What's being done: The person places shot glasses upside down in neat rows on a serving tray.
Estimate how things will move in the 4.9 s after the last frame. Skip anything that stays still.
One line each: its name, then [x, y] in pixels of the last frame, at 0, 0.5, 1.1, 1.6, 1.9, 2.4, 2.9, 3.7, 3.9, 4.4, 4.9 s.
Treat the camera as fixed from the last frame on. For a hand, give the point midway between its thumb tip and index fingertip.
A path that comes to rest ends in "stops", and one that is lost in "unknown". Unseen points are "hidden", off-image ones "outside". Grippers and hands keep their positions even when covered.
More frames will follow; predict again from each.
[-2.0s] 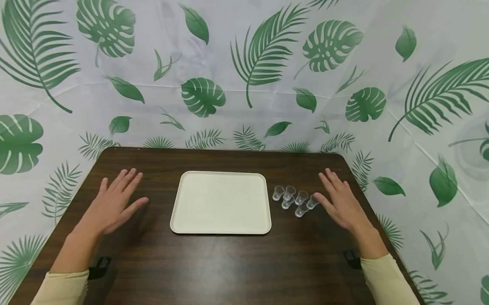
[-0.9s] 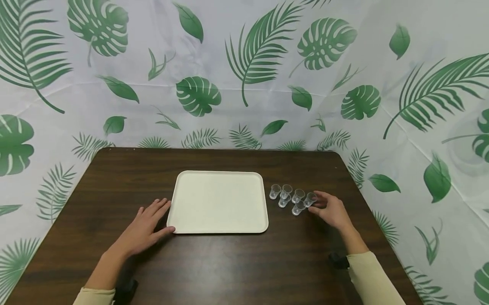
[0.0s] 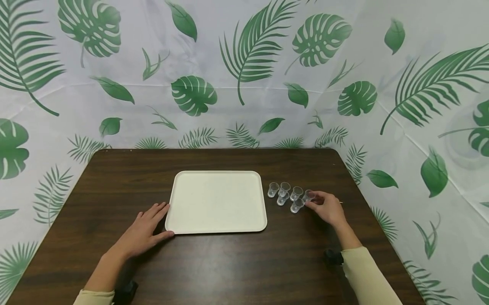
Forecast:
clear shot glass: [308, 197] [312, 193] [306, 176] [271, 171] [244, 179] [211, 185] [189, 187] [181, 186] stops
right hand: [310, 198] [313, 195] [307, 178] [273, 173] [245, 179] [214, 183] [193, 185] [185, 189] [183, 189] [180, 190] [178, 191]

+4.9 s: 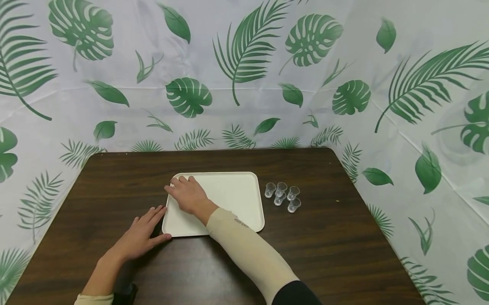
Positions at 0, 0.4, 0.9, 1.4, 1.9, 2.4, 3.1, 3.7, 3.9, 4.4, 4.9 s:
right hand: [174, 193] [172, 190] [188, 182] [215, 179] [249, 186] [289, 193] [296, 204] stops

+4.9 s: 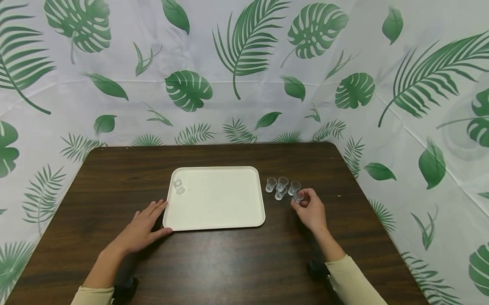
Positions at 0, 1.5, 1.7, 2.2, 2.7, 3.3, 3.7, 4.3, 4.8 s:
clear shot glass: [298, 197] [233, 185] [221, 187] [203, 190] [189, 182] [187, 183] [188, 184] stops
right hand: [298, 199] [236, 187] [226, 187] [208, 187] [193, 188] [188, 190] [188, 192] [190, 191] [203, 184]

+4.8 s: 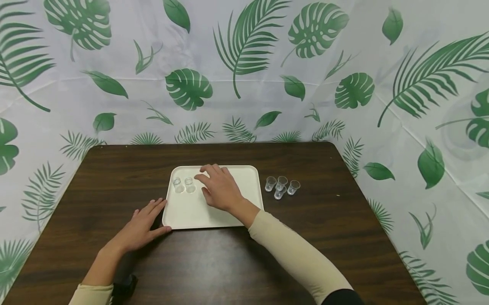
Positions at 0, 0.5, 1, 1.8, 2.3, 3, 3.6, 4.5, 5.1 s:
clear shot glass: [293, 187] [293, 187] [293, 187] [293, 187] [293, 187] [292, 187] [297, 183] [278, 169] [234, 178]
right hand: [202, 182] [234, 175] [281, 169] [302, 186] [294, 189] [294, 189] [299, 185] [281, 171] [239, 178]

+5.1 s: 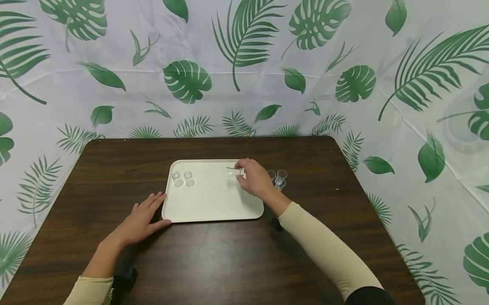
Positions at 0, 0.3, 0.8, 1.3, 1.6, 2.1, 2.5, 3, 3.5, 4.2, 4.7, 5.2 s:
clear shot glass: [234, 172] [219, 180] [207, 180] [199, 178] stops
right hand: [239, 172] [225, 177] [210, 177] [203, 179] [200, 182] [199, 183] [198, 179] [218, 167] [269, 153] [286, 176] [282, 179] [282, 178]

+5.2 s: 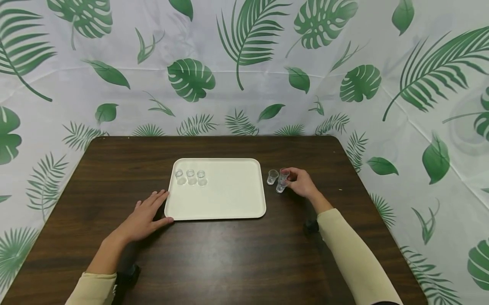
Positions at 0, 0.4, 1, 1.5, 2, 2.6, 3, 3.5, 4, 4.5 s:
clear shot glass: [284, 175] [288, 169] [268, 154] [236, 168] [220, 177] [210, 176] stops
right hand: [284, 177] [290, 172] [271, 157] [239, 169] [224, 176] [215, 180] [213, 181] [213, 181] [220, 175] [253, 165]

